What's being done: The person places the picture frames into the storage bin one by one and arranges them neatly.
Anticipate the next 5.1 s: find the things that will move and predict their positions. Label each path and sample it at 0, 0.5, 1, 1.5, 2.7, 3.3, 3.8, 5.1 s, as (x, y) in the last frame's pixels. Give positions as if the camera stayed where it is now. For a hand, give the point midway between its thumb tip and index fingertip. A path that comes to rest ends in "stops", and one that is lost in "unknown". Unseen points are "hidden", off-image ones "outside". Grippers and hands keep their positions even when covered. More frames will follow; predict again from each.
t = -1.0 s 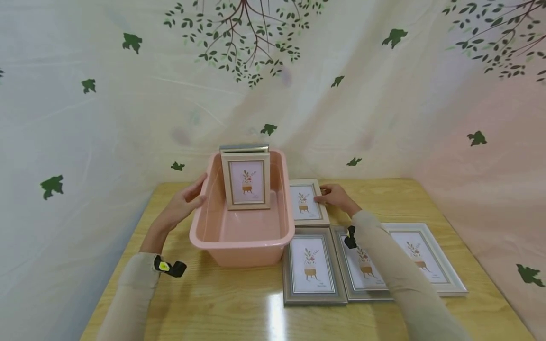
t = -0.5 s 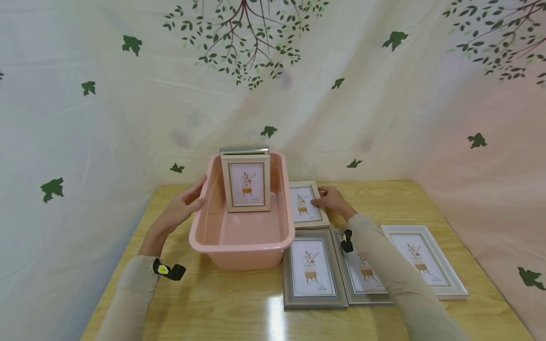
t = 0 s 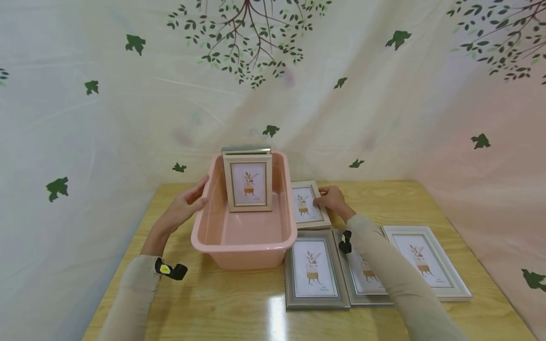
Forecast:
cream wooden picture frame: (305, 205) (305, 204) (305, 202) (306, 199) (324, 177) (332, 156) (316, 146) (255, 173)
right hand: (316, 196) (317, 193) (320, 188) (324, 185) (349, 167) (362, 148) (348, 139) (284, 158)

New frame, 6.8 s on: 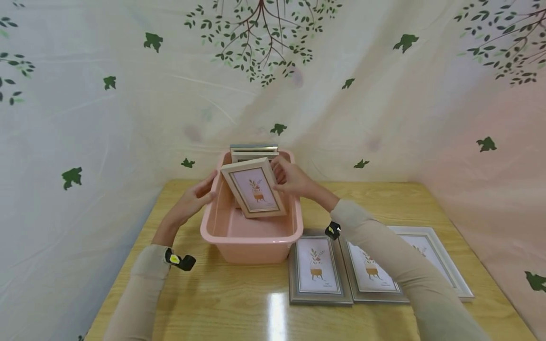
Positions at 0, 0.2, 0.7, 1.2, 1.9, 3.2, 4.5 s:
right hand: (273, 177) (272, 177) (271, 167) (275, 163) (276, 168) (276, 163) (286, 159)

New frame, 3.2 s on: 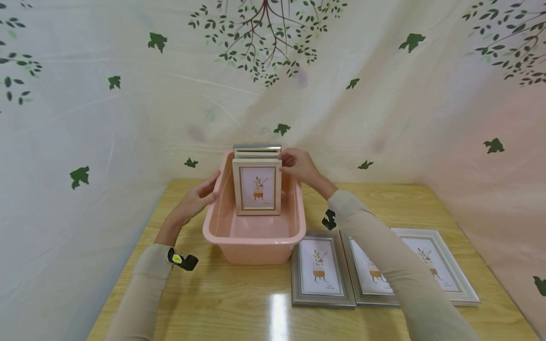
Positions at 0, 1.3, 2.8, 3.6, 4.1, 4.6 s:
right hand: (280, 164) (289, 160) (325, 229) (327, 232) (326, 234) (327, 229)

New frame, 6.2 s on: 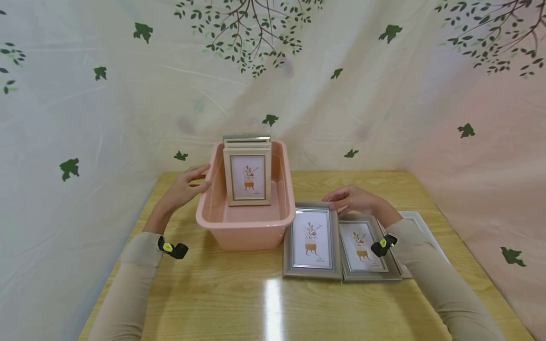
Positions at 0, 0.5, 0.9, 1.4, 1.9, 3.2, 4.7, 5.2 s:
silver-gray picture frame: (311, 239) (313, 238) (318, 230) (327, 212) (335, 190) (286, 137) (260, 167) (257, 179)
right hand: (327, 204) (330, 202) (338, 195) (348, 180) (354, 156) (319, 95) (285, 130) (280, 146)

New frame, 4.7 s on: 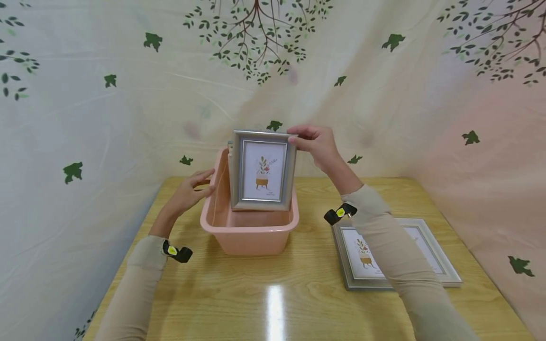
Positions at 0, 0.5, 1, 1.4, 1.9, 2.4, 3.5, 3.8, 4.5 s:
silver-gray picture frame: (264, 171) (261, 183) (261, 192) (260, 194) (258, 195) (253, 193) stops
right hand: (288, 135) (284, 151) (283, 163) (280, 169) (277, 172) (272, 168) (270, 165) stops

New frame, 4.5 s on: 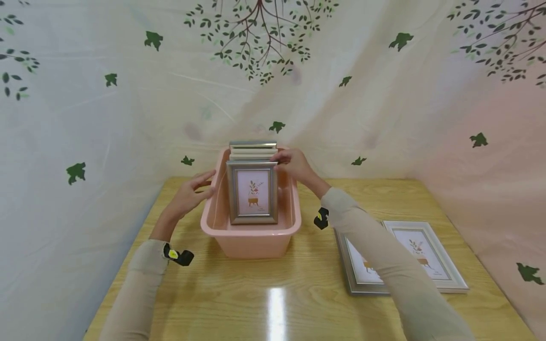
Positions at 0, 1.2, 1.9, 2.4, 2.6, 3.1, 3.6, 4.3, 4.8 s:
right hand: (273, 164) (273, 164) (277, 164) (300, 167) (313, 176) (342, 201) (362, 216) (370, 224) (371, 227)

